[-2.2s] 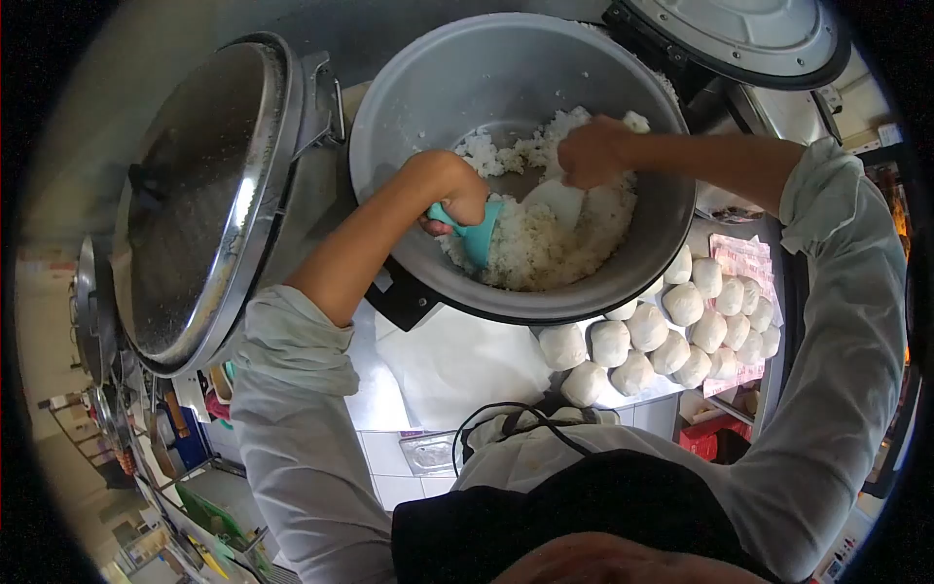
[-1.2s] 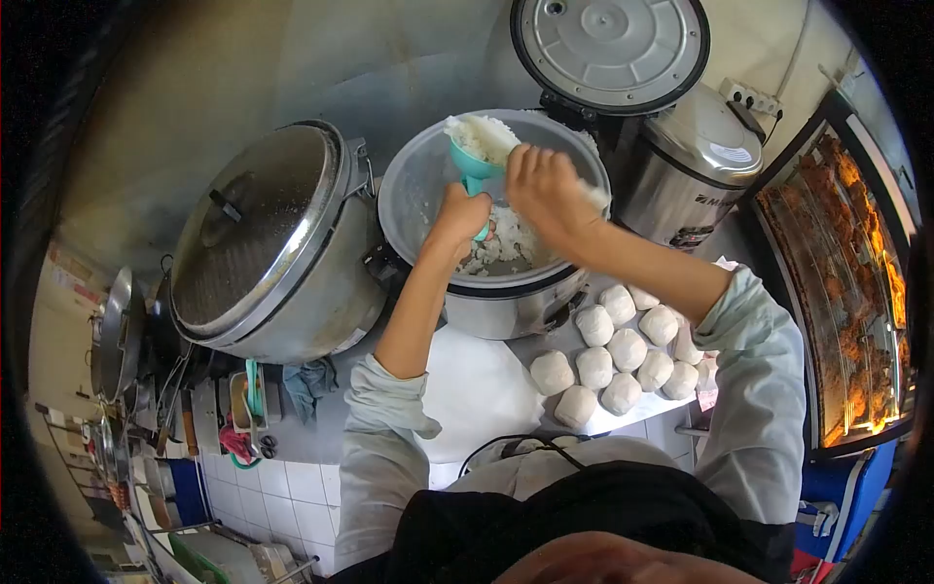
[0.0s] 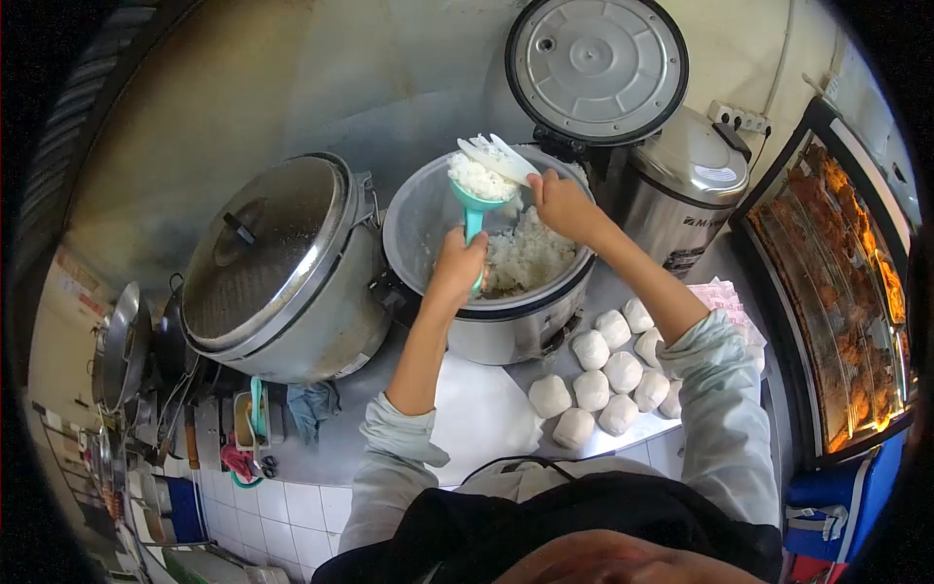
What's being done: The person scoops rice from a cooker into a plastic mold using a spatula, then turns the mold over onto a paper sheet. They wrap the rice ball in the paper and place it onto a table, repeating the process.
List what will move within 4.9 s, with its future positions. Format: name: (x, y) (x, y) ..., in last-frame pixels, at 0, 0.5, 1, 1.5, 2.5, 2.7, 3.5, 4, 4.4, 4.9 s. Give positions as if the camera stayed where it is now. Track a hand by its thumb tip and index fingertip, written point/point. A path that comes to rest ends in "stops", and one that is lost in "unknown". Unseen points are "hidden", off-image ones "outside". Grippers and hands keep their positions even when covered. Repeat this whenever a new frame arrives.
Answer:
teal plastic rice mold scoop: (477, 201) (474, 216) (437, 202) (385, 285) (421, 421) (385, 421) (370, 422) stops
white slotted rice spatula: (501, 161) (467, 163) (537, 189) (535, 269) hidden hidden (510, 295) stops
white wrapping paper sheet: (482, 413) (482, 413) (482, 413) (482, 413) (482, 413) (460, 432) (456, 430) (463, 435) stops
molded rice ball: (479, 177) (481, 196) (434, 177) (383, 253) (464, 427) stops
left hand: (486, 234)/(483, 245) (478, 251)/(475, 258) (448, 232)/(449, 241) (370, 331)/(385, 336) (417, 458)/(402, 442) (386, 452)/(373, 435) (419, 483)/(420, 483) (411, 450)/(409, 453) (455, 472)/(464, 453) (458, 470)/(465, 453)
right hand: (530, 177)/(545, 189) (507, 175)/(527, 172) (572, 204)/(586, 217) (545, 254)/(553, 237) (494, 483)/(482, 470) (493, 479)/(487, 472) (501, 461)/(494, 447) (498, 432)/(503, 435) (473, 397)/(475, 389) (461, 397)/(457, 381)

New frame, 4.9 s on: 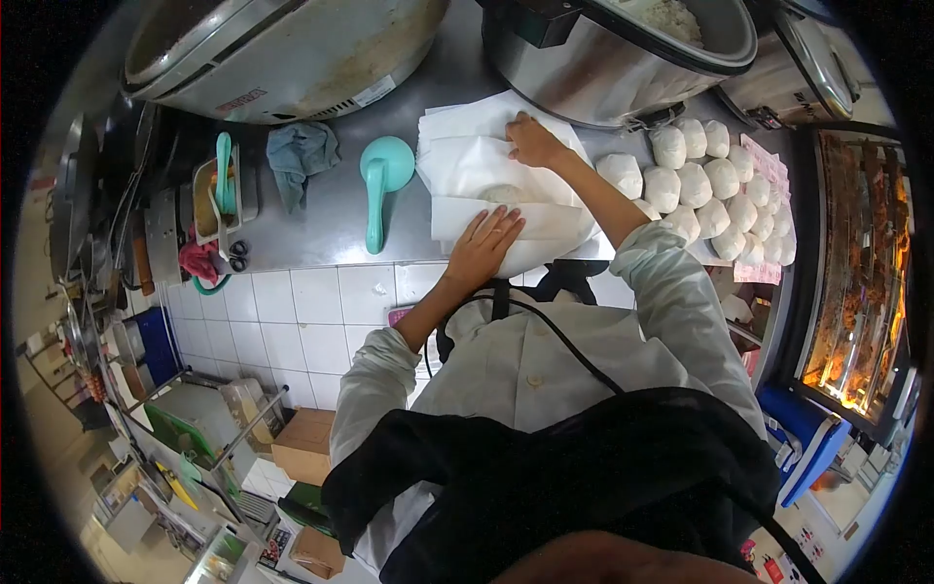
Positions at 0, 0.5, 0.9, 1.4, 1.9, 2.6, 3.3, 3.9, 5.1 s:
white slotted rice spatula: (706, 43) (706, 43) (706, 43) (706, 43) (706, 43) (706, 43) (706, 43) (706, 43) (644, 9)
white wrapping paper sheet: (508, 197) (505, 208) (509, 209) (504, 203) (505, 208) (487, 191) (633, 186) (771, 165) hidden
left hand: (505, 243)/(520, 221) (503, 243)/(508, 224) (478, 235)/(475, 213) (478, 192)/(468, 181) (478, 227)/(479, 202) (479, 225)/(478, 196) (634, 210)/(637, 168) (907, 291)/(888, 306) (384, 197)/(364, 198)
right hand: (511, 152)/(509, 131) (527, 231)/(511, 207) (542, 244)/(539, 223) (538, 196)/(548, 166) (532, 219)/(531, 200) (479, 220)/(502, 174) (634, 190)/(642, 176) (770, 151)/(774, 158) outside

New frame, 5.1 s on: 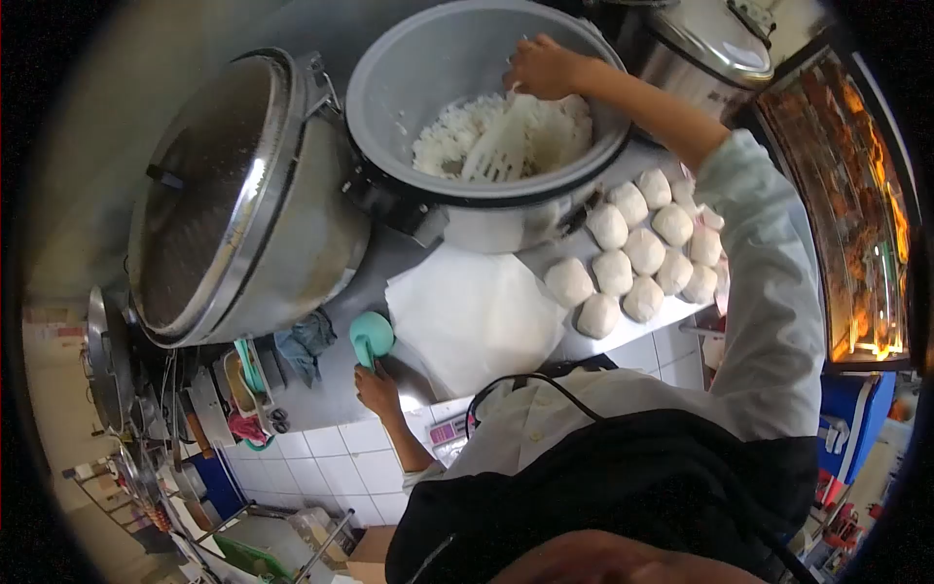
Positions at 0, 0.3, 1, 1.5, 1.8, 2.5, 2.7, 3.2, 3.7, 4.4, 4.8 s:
teal plastic rice mold scoop: (369, 337) (358, 336) (362, 62) (463, 127) (479, 164) (498, 123) (507, 88) (470, 44) (476, 77) (453, 65) (469, 85)
white slotted rice spatula: (502, 143) (491, 145) (472, 71) (511, 77) (517, 92) (550, 84) (539, 58) outside (478, 18) outside (467, 0)
molded rice ball: hidden hidden hidden hidden hidden hidden hidden (473, 11) outside (447, 26) (472, 53)
left hand: (377, 363)/(362, 366) (364, 362)/(348, 366) (332, 123)/(327, 121) (427, 141)/(425, 141) (448, 167)/(442, 173) (483, 146)/(446, 110) (506, 122)/(466, 94) (470, 81)/(471, 96) (495, 92)/(496, 111) (443, 114)/(451, 123) (455, 131)/(458, 135)
right hand: (526, 95)/(514, 88) (526, 114)/(515, 98) (499, 53)/(491, 45) (536, 63)/(536, 57) (539, 77)/(544, 65) (583, 77)/(589, 61) (572, 78)/(568, 65) (646, 21)/(667, 31) (530, 70)/(544, 74) (573, 25)/(590, 39) (531, 23)/(550, 33)

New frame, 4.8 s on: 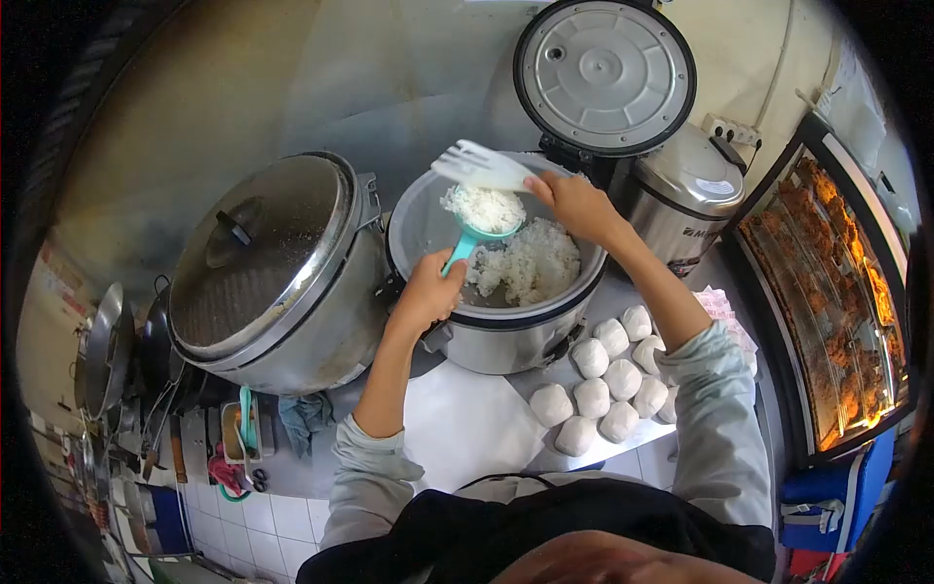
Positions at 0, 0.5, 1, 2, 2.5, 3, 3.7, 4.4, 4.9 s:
teal plastic rice mold scoop: (482, 231) (468, 228) (473, 217) (368, 426) (469, 442) (393, 429) (354, 431) stops
white slotted rice spatula: (486, 168) (511, 207) (535, 172) (520, 295) (528, 305) stops
white wrapping paper sheet: (467, 420) (467, 420) (467, 420) (467, 420) (467, 420) (467, 420) (467, 437) (464, 444) (465, 447)
molded rice ball: (486, 206) (467, 191) (479, 189) (367, 412) (420, 431) (461, 445) (461, 445) (455, 463) (456, 453)
left hand: (467, 265)/(468, 268) (462, 243)/(467, 250) (458, 249)/(463, 253) (358, 461)/(363, 443) (449, 481)/(461, 459) (396, 467)/(379, 451) (454, 499)/(454, 479) (414, 497)/(419, 491) (448, 486)/(442, 479)
right hand: (529, 186)/(545, 192) (559, 244)/(584, 233) (579, 202)/(594, 218) (532, 248)/(541, 244) (551, 233)/(559, 231) (500, 409)/(498, 406) (484, 476)/(486, 471) (520, 477)/(509, 472) (504, 426)/(508, 426)

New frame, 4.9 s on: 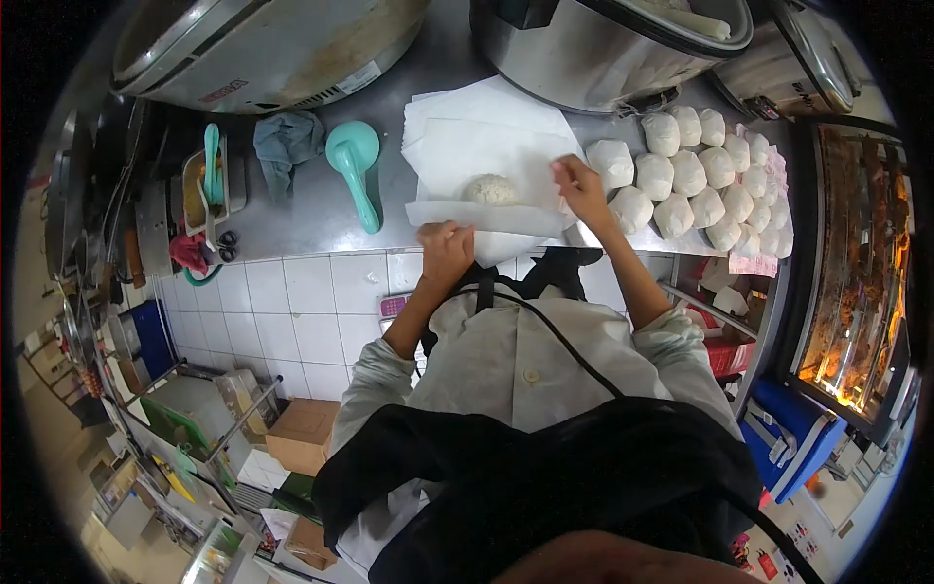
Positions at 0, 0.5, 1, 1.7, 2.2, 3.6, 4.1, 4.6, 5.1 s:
white wrapping paper sheet: (492, 190) (494, 187) (477, 189) (483, 194) (496, 200) (494, 167) (643, 163) (783, 165) (778, 161)
left hand: (471, 235)/(467, 224) (489, 237)/(506, 219) (494, 230)/(505, 213) (492, 227)/(496, 214) (458, 218)/(463, 197) (495, 198)/(482, 155) (638, 205)/(636, 149) (503, 171)/(490, 147) (372, 188)/(331, 206)
right hand: (558, 170)/(560, 172) (510, 131)/(517, 116) (505, 202)/(495, 191) (508, 220)/(497, 202) (527, 227)/(531, 215) (492, 179)/(514, 150) (649, 165)/(651, 154) (786, 154)/(793, 171) (816, 146)/(817, 153)

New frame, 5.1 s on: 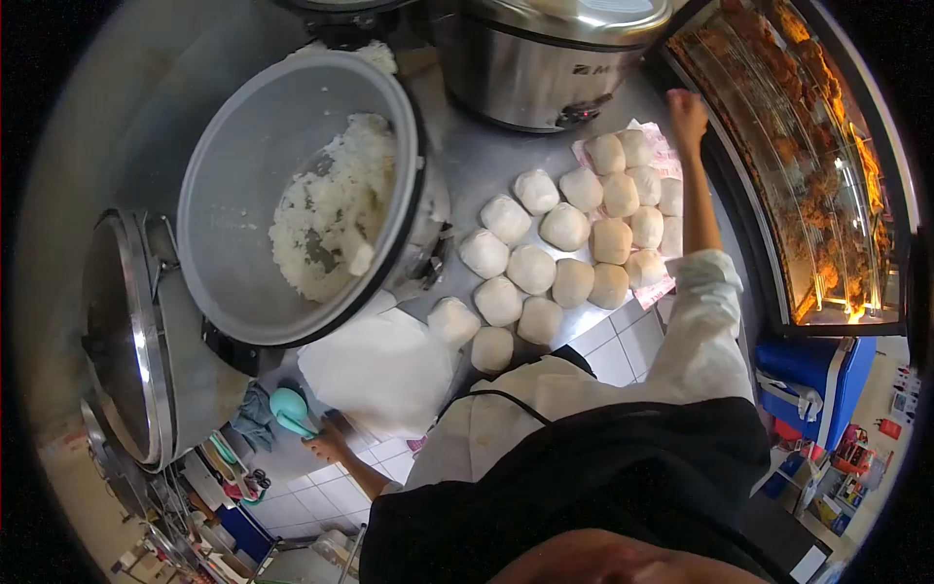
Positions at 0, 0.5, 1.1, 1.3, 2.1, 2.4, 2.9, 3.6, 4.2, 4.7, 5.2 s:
teal plastic rice mold scoop: (292, 412) (276, 405) (162, 292) (156, 278) (156, 269) (176, 246) (274, 203) (309, 233) (251, 172) (200, 217) (219, 203)
white slotted rice spatula: (350, 245) (350, 245) (255, 170) (288, 161) (279, 225) (229, 271) (300, 162) (312, 209) (195, 140) (161, 247) (196, 223)
left hand: (319, 417)/(303, 440) (298, 421)/(288, 430) (181, 345)/(176, 334) (179, 332)/(178, 317) (189, 330)/(180, 320) (190, 321)/(169, 309) (246, 234)/(248, 231) (301, 257)/(304, 268) (239, 228)/(248, 239) (219, 254)/(224, 272) (230, 246)/(238, 259)
right hand: (665, 92)/(674, 94) (318, 218)/(351, 182) (291, 106)/(296, 98) (304, 97)/(309, 86) (345, 204)/(345, 191) (281, 221)/(277, 210) (345, 118)/(351, 105) (355, 184)/(368, 169) (317, 121)/(335, 94) (277, 221)/(319, 196) (318, 199)/(366, 181)

